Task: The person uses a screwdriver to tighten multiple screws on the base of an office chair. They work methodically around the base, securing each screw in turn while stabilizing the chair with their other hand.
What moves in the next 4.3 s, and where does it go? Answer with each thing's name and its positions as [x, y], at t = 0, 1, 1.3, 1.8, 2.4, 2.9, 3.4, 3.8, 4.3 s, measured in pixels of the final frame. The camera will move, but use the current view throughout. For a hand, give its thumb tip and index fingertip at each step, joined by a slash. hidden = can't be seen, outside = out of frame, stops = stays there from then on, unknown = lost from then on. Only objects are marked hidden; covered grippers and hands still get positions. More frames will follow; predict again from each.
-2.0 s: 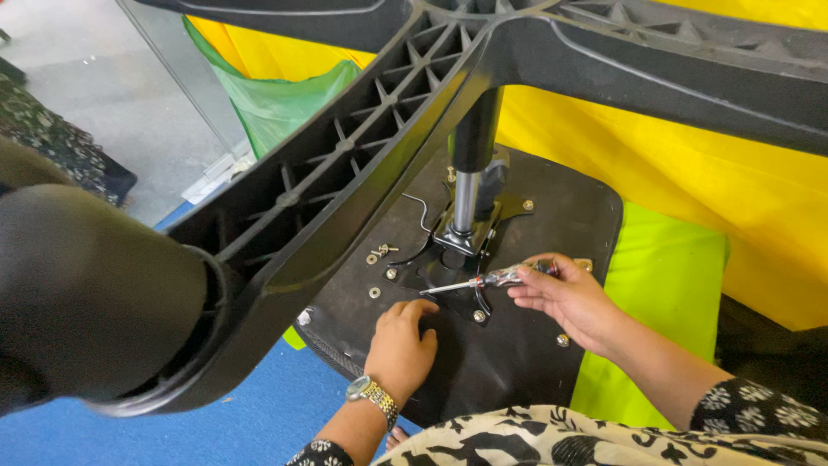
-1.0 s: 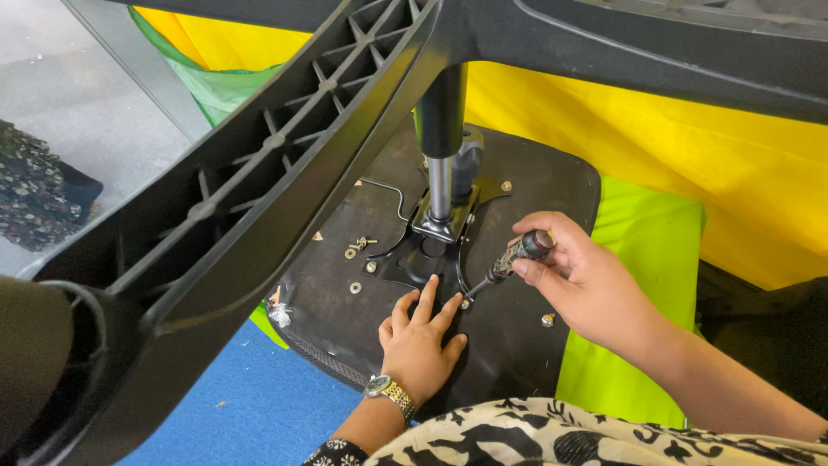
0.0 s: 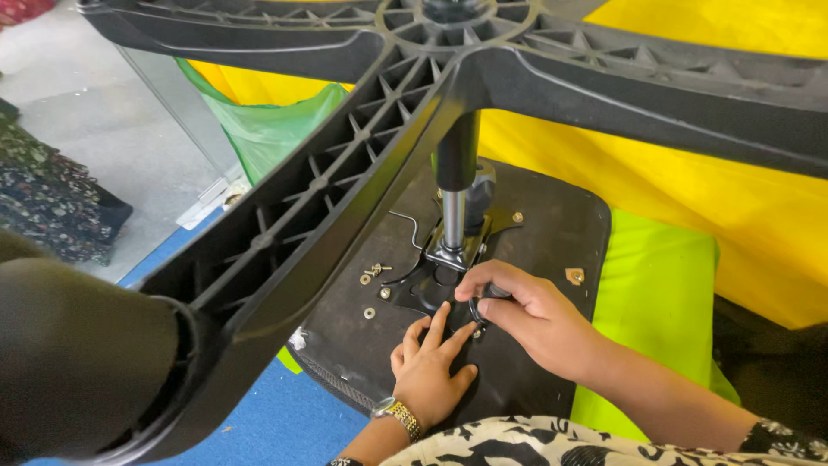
screwdriver with dark handle: [479, 304] [500, 285] [490, 290] [488, 305] [478, 297] [479, 293] [486, 290] stops
right hand: [485, 308]/[467, 296] [491, 267]/[518, 270] [482, 290]/[489, 271] [505, 314]/[490, 307] [478, 313]/[472, 282] [486, 295]/[463, 268] [493, 288]/[476, 249] [507, 286]/[492, 245] [505, 289]/[481, 254]

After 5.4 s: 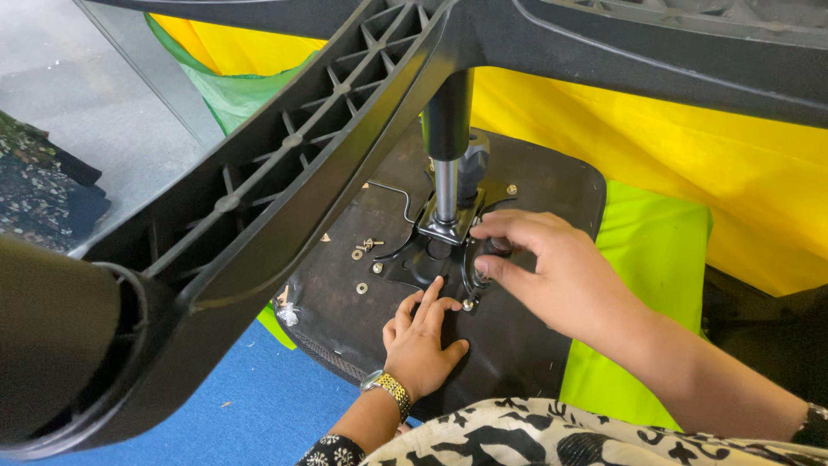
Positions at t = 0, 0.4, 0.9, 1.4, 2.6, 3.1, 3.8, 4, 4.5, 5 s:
left hand: [465, 351]/[458, 306] [464, 352]/[462, 303] [464, 351]/[462, 304] [467, 350]/[455, 288] [464, 352]/[462, 297] [464, 353]/[462, 299] [463, 354]/[459, 307] [464, 354]/[463, 301] [464, 355]/[463, 301] [465, 354]/[457, 292]
right hand: [478, 263]/[475, 231] [493, 258]/[480, 220] [498, 261]/[483, 216] [505, 255]/[488, 215] [487, 256]/[482, 218] [490, 266]/[484, 233] [511, 251]/[485, 218] [491, 254]/[485, 220] [517, 249]/[491, 221] [505, 258]/[488, 222]

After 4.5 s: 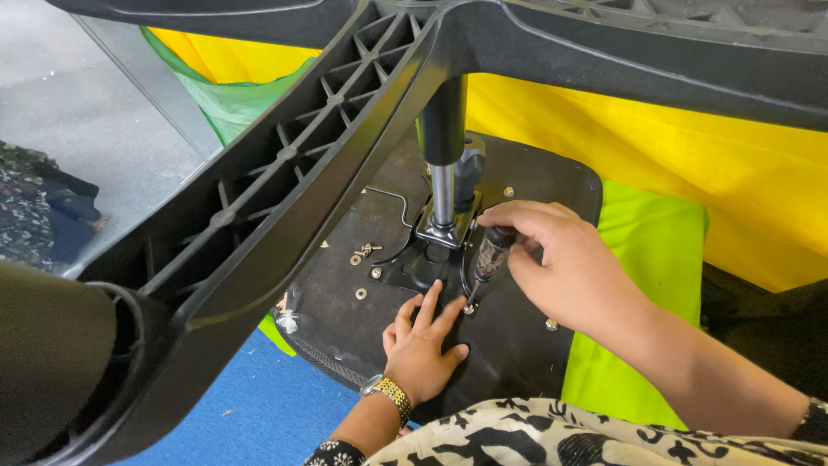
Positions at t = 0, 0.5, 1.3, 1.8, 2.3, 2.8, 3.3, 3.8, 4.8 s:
right hand: [516, 251]/[490, 224] [504, 260]/[486, 225] [513, 256]/[482, 229] [484, 259]/[482, 234] [506, 248]/[482, 205] [483, 251]/[484, 222] [486, 257]/[481, 236] [487, 257]/[480, 226] [494, 263]/[485, 226]

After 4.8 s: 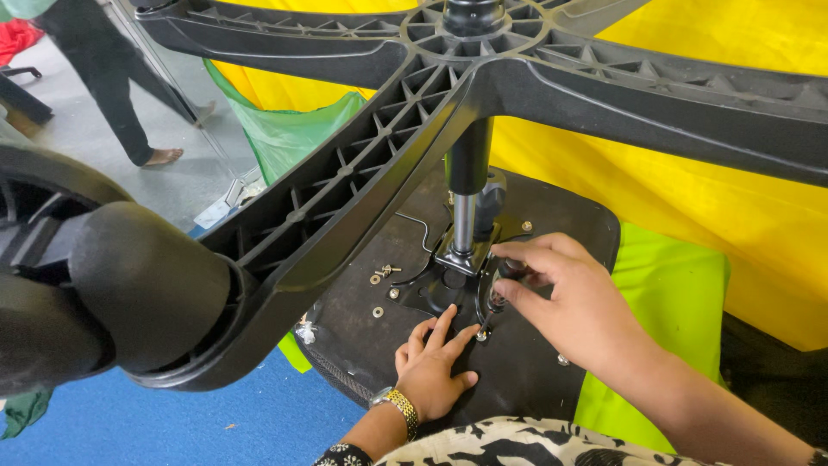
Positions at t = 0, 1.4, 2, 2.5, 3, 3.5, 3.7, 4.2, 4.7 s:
right hand: [504, 290]/[498, 254] [505, 287]/[495, 249] [506, 297]/[500, 282] [514, 287]/[487, 245] [506, 272]/[494, 250] [519, 271]/[509, 252] [514, 269]/[498, 243] [505, 280]/[506, 261] [502, 283]/[508, 272]

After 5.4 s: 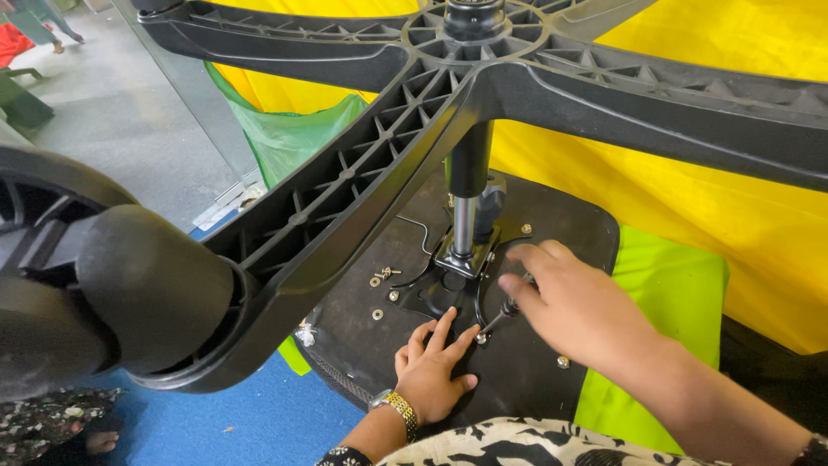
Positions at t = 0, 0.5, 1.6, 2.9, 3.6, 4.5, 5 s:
screwdriver with dark handle: [512, 300] [507, 296] [509, 301] [500, 293] [500, 297] [496, 294] [494, 289]
right hand: [514, 285]/[518, 259] [511, 301]/[508, 265] [499, 295]/[514, 277] [491, 286]/[492, 255] [492, 295]/[498, 264] [496, 286]/[490, 258] [484, 293]/[483, 253]

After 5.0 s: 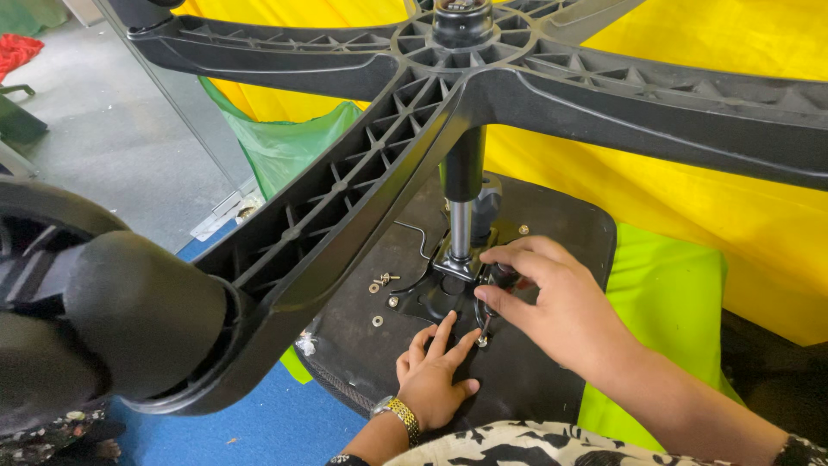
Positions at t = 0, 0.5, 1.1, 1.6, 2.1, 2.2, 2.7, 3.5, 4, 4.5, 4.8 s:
screwdriver with dark handle: [495, 291] [494, 293] [498, 294] [498, 292] [498, 293] [498, 293] [496, 293] [509, 293] [521, 304] [545, 299] [557, 299]
right hand: [485, 296]/[483, 256] [485, 295]/[482, 270] [493, 294]/[491, 270] [488, 289]/[486, 256] [497, 287]/[493, 255] [500, 287]/[492, 260] [494, 288]/[492, 255] [506, 298]/[507, 264] [519, 314]/[526, 288] [552, 302]/[561, 277] [562, 299]/[573, 277]

